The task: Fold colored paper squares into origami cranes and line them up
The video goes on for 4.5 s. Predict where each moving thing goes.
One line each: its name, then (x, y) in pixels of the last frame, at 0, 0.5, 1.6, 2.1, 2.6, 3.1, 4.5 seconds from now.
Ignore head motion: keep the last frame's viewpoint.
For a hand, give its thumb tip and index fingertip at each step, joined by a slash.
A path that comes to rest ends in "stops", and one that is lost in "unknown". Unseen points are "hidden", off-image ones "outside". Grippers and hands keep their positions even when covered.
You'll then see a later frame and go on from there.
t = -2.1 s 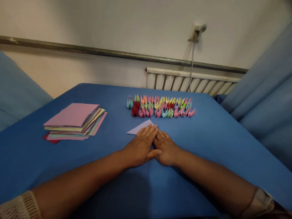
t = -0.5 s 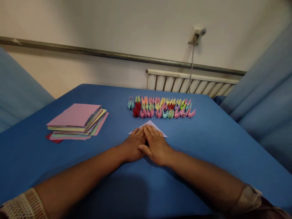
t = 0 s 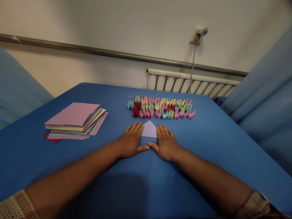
lavender origami paper: (149, 130) (148, 129) (149, 129) (148, 121) (146, 130) (147, 132) (145, 133)
left hand: (150, 149)/(146, 128) (145, 135)/(144, 122) (146, 137)/(144, 120) (144, 125)/(142, 124) (140, 129)/(138, 126) (142, 155)/(141, 123) (139, 137)/(139, 121)
right hand: (147, 143)/(156, 128) (156, 130)/(158, 123) (162, 123)/(158, 121) (169, 121)/(161, 117) (155, 130)/(157, 128) (157, 129)/(157, 119) (158, 134)/(159, 127)

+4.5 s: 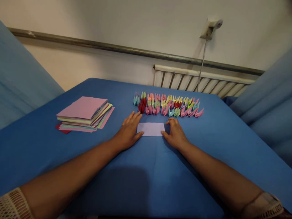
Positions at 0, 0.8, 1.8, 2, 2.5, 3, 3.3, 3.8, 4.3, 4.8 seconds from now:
left hand: (144, 132)/(144, 117) (150, 149)/(145, 125) (146, 134)/(149, 121) (143, 134)/(148, 130) (142, 136)/(145, 126) (138, 136)/(145, 133) (144, 135)/(143, 135) (143, 134)/(143, 117) (153, 154)/(150, 130) (144, 136)/(139, 123)
right hand: (163, 131)/(164, 124) (152, 145)/(158, 127) (160, 133)/(159, 131) (157, 144)/(154, 140) (161, 130)/(158, 122) (160, 137)/(155, 134) (158, 132)/(158, 130) (149, 147)/(148, 129) (147, 151)/(149, 131) (158, 132)/(162, 122)

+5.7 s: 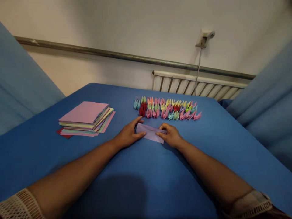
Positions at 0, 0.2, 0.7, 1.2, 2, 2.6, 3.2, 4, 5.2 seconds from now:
lavender origami paper: (151, 133) (151, 128) (149, 124) (149, 129) (149, 124) (150, 125) (152, 131) (152, 132) (148, 131)
left hand: (145, 133)/(144, 119) (143, 127)/(143, 126) (142, 125)/(142, 123) (146, 130)/(145, 130) (144, 126)/(142, 126) (145, 131)/(145, 128) (148, 136)/(148, 137) (148, 135)/(148, 132) (144, 128)/(144, 124)
right hand: (156, 134)/(159, 133) (156, 129)/(160, 128) (157, 127)/(156, 126) (154, 131)/(154, 128) (155, 130)/(154, 131) (156, 129)/(156, 127) (152, 136)/(153, 133) (151, 142)/(148, 139) (153, 131)/(154, 132)

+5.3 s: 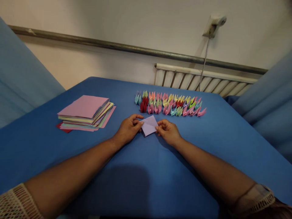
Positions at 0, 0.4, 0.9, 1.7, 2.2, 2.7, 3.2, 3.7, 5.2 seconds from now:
left hand: (144, 123)/(144, 119) (146, 127)/(150, 121) (146, 132)/(147, 132) (146, 130)/(144, 131) (145, 133)/(150, 131) (148, 129)/(143, 124) (147, 127)/(146, 118) (148, 127)/(147, 115) (146, 130)/(146, 130)
right hand: (155, 128)/(156, 127) (157, 124)/(161, 121) (157, 132)/(155, 130) (157, 131)/(153, 128) (157, 135)/(152, 132) (155, 133)/(153, 133) (155, 131)/(153, 129) (153, 131)/(153, 122) (154, 131)/(154, 130)

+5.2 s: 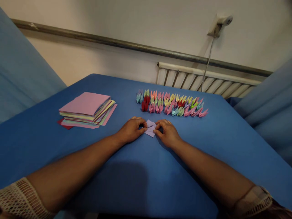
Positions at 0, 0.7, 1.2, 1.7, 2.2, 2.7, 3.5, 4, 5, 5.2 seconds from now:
left hand: (147, 129)/(147, 129) (149, 133)/(151, 134) (152, 139)/(154, 137) (146, 132)/(149, 131) (147, 132)/(149, 132) (150, 136)/(149, 133) (147, 126)/(146, 128) (146, 128)/(151, 128) (148, 127)/(142, 121) (148, 128)/(143, 123)
right hand: (155, 130)/(155, 129) (155, 132)/(151, 128) (157, 132)/(153, 129) (159, 129)/(155, 127) (154, 136)/(151, 129) (151, 133)/(151, 130) (153, 128)/(154, 130) (156, 132)/(149, 128) stops

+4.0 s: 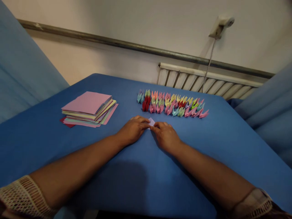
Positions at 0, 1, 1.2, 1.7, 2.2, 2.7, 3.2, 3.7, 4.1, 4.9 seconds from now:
lavender origami paper: (151, 123) (149, 123) (149, 123) (151, 123) (152, 122) (153, 121) (150, 122) (150, 129) (150, 127) (149, 131)
left hand: (146, 128)/(152, 128) (148, 126)/(143, 120) (148, 127)/(143, 123) (149, 128)/(151, 126) (150, 128)/(150, 127) unknown
right hand: (156, 132)/(150, 128) (156, 132)/(151, 130) (155, 132)/(151, 130) (155, 131)/(151, 129) (155, 130)/(152, 127) (157, 124)/(157, 126) (154, 131)/(151, 131) (153, 126)/(155, 130) (153, 126)/(156, 130) (150, 134)/(154, 128)

